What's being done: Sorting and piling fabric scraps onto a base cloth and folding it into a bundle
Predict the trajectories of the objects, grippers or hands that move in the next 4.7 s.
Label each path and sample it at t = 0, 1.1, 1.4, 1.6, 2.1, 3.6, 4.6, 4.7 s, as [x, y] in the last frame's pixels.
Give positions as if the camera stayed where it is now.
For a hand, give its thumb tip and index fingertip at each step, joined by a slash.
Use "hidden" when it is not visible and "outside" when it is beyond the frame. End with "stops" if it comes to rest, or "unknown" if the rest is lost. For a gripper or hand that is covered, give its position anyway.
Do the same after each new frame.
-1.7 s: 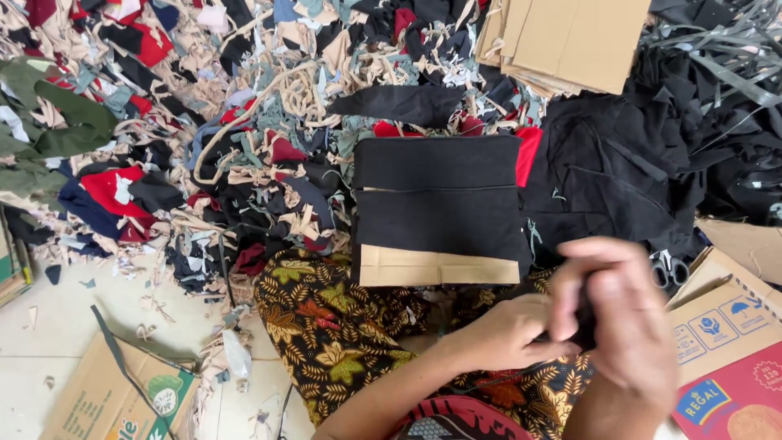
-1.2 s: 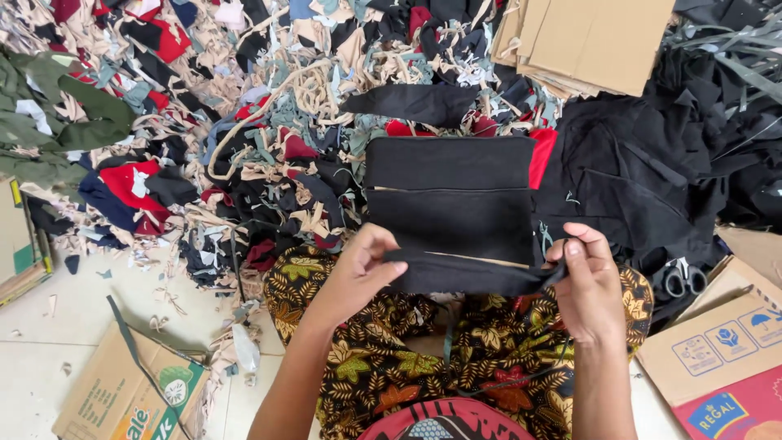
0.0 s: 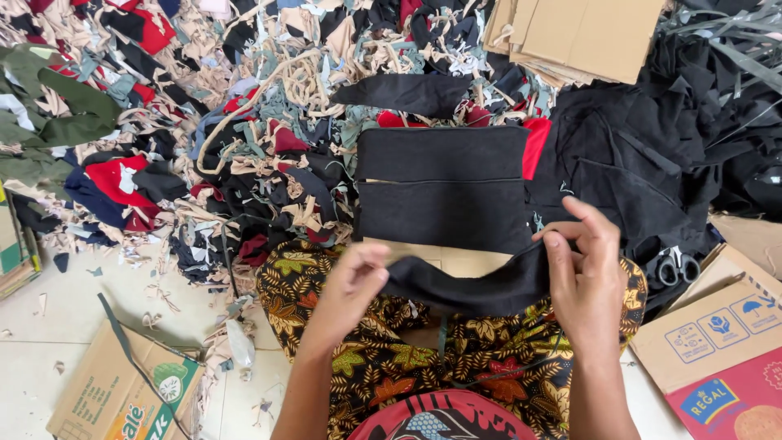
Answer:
wide black fabric strip: [464, 291] [440, 254] [431, 255] [428, 258] [445, 264] stops
rectangular black fabric piece: hidden hidden hidden outside outside outside outside [332, 16]
left hand: [376, 272]/[384, 255] [404, 215]/[405, 189] [386, 195]/[385, 185] [387, 194]/[386, 187] [402, 179]/[401, 164] [382, 121]/[384, 114] [396, 102]/[396, 115] [399, 107]/[400, 118]
right hand: [557, 233]/[576, 199] [487, 230]/[485, 212] [472, 211]/[466, 187] [458, 199]/[450, 176] [439, 118]/[428, 117] [467, 84]/[459, 83] [336, 70]/[336, 69] [342, 88]/[339, 88]

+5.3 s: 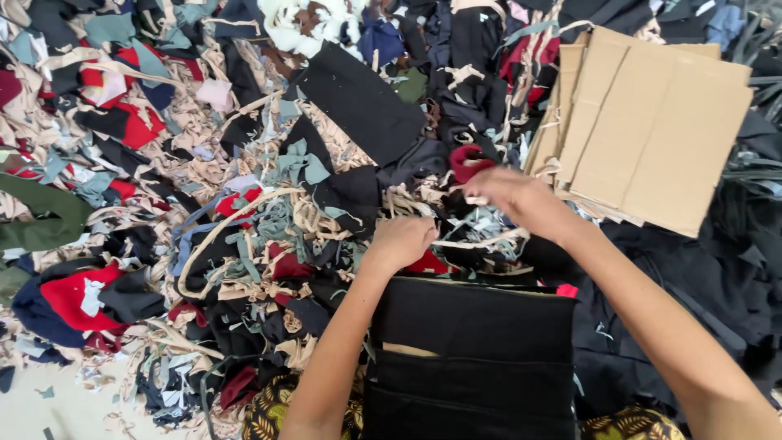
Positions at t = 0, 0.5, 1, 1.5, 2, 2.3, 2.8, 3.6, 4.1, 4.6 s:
rectangular black fabric piece: [360, 104] [360, 104] [360, 104] [360, 104] [360, 104] [360, 104] [431, 137] [374, 150] stops
bunch of brown fabric strips: hidden [441, 127] [441, 127] [441, 127] [441, 127] [433, 116] [484, 108] [468, 160] [468, 160] [545, 97]
olive green fabric strip: [412, 84] [412, 84] [412, 84] [412, 84] [412, 84] [419, 76] [418, 44] [415, 100] stops
left hand: [435, 229]/[432, 234] [436, 208]/[449, 211] [422, 250]/[423, 251] [415, 184]/[417, 180] [410, 218]/[423, 216] [415, 198]/[420, 204] [442, 95]/[442, 100] [358, 280]/[355, 262] [348, 241]/[315, 208] [346, 210]/[347, 204]
right hand: [486, 196]/[467, 189] [542, 168]/[540, 168] [458, 152]/[467, 114] [487, 146]/[481, 131] [400, 174]/[421, 129] [447, 138]/[450, 118] [490, 99]/[492, 96] [462, 225]/[449, 219] [392, 215]/[377, 218] [492, 146]/[484, 145]

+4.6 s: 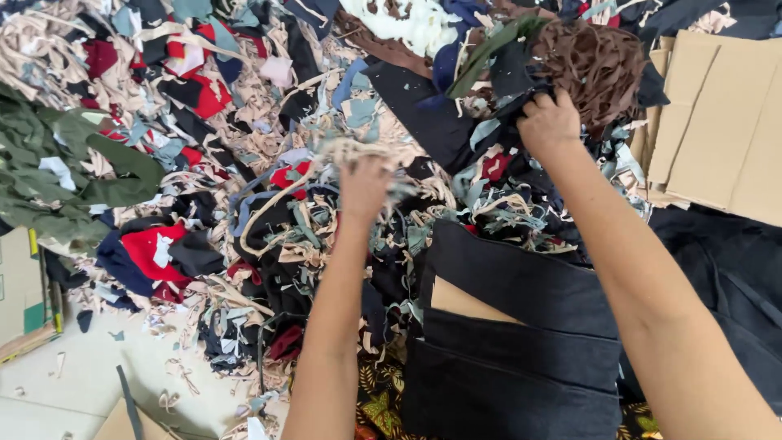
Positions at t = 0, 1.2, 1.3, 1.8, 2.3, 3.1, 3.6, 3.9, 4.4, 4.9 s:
bunch of brown fabric strips: [589, 71] [548, 98] stops
bunch of beige fabric scraps: hidden [411, 178] [418, 184] [486, 71] [577, 348] outside [656, 363] [559, 328] [493, 338] [489, 329]
left hand: [385, 181]/[386, 175] [398, 167]/[388, 138] [409, 182]/[399, 161] [502, 101]/[500, 47] [564, 396]/[567, 323] [442, 280]/[447, 277] [430, 289]/[440, 298] [449, 292]/[444, 295] [424, 295]/[426, 296] [447, 290]/[453, 266]
right hand: [530, 125]/[522, 124] [421, 177]/[401, 157] [430, 186]/[405, 165] [505, 127]/[469, 15] [598, 349]/[586, 302] outside [640, 387]/[637, 333] [549, 334]/[556, 289] [517, 375]/[491, 289] [528, 382]/[517, 334]

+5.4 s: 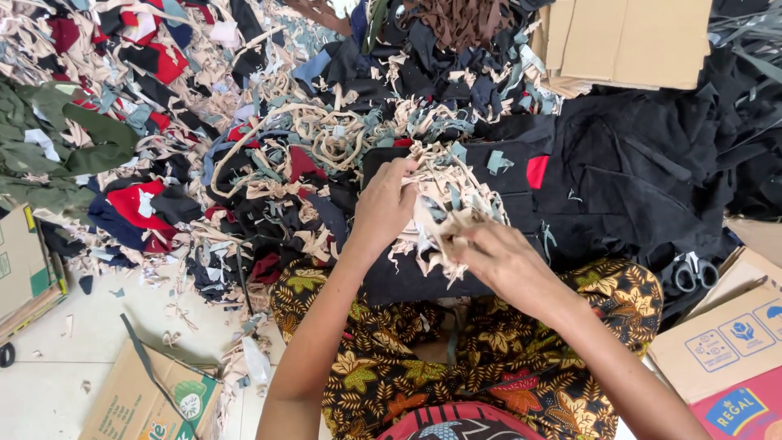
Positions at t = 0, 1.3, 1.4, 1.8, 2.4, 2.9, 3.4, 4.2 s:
left hand: [417, 188]/[415, 171] [410, 207]/[413, 184] [381, 191]/[386, 178] [373, 190]/[368, 197] [373, 210]/[365, 193] [370, 207]/[354, 189] [410, 189]/[409, 184] [421, 201]/[438, 198]
right hand: [469, 263]/[453, 255] [480, 187]/[471, 166] [484, 190]/[477, 170] [400, 202]/[392, 201] [400, 196]/[401, 191] [405, 178]/[403, 176] [462, 182]/[461, 161] [405, 267]/[405, 261]

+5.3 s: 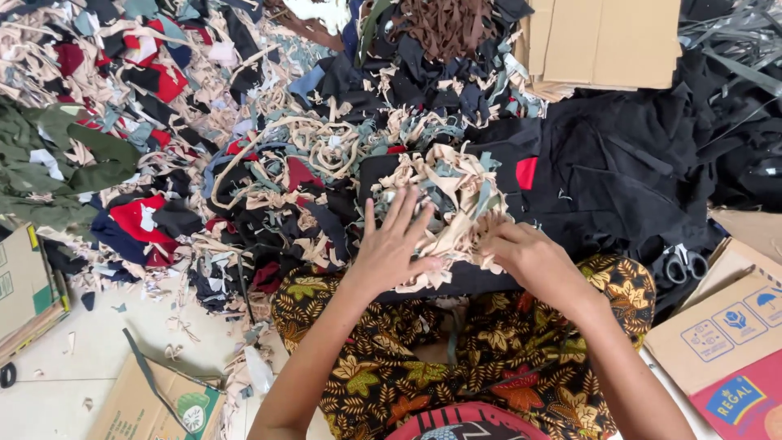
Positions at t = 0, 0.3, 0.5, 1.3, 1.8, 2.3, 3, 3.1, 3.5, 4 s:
bunch of beige fabric scraps: [446, 210] [447, 218] [447, 222] [453, 222] [440, 228] [445, 225] [453, 230] [450, 226] [445, 229] [450, 225]
left hand: [445, 261]/[434, 210] [450, 245]/[438, 199] [448, 241]/[432, 199] [443, 270]/[442, 260] [400, 202]/[388, 181] [435, 217]/[439, 197] [407, 184]/[404, 170] [402, 178]/[404, 166] [436, 212]/[432, 176] [414, 284]/[400, 247]
right hand: [490, 257]/[489, 258] [470, 259]/[461, 254] [479, 271]/[465, 261] [486, 192]/[479, 171] [456, 206]/[456, 202] [463, 228]/[442, 235] [478, 176]/[471, 160] [482, 174]/[470, 163] [464, 185]/[449, 177] [489, 279]/[485, 267]

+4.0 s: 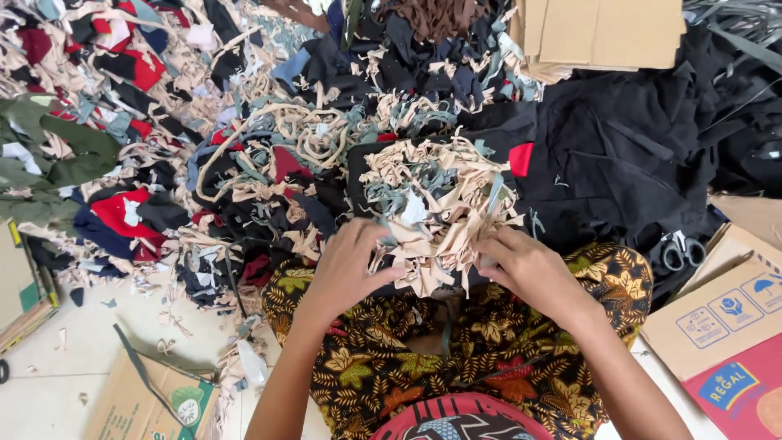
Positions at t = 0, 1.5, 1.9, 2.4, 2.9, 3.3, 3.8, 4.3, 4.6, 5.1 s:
bunch of red and blue-grey scraps: hidden hidden hidden hidden hidden hidden [550, 86] [583, 81] [432, 186] [419, 203]
left hand: [404, 272]/[388, 234] [396, 220]/[394, 215] [444, 242]/[435, 193] [454, 258]/[446, 199] [432, 231]/[422, 184] [439, 238]/[435, 195] [453, 208]/[457, 173] [499, 133]/[496, 94] [422, 201]/[423, 196] [407, 213]/[404, 197]
right hand: [480, 264]/[476, 253] [417, 214]/[427, 207] [450, 210]/[439, 206] [508, 67]/[498, 41] [529, 63]/[530, 57] [498, 100]/[496, 95] [572, 67]/[570, 55] [660, 41]/[666, 22] [473, 188]/[468, 168] [454, 215]/[445, 195]

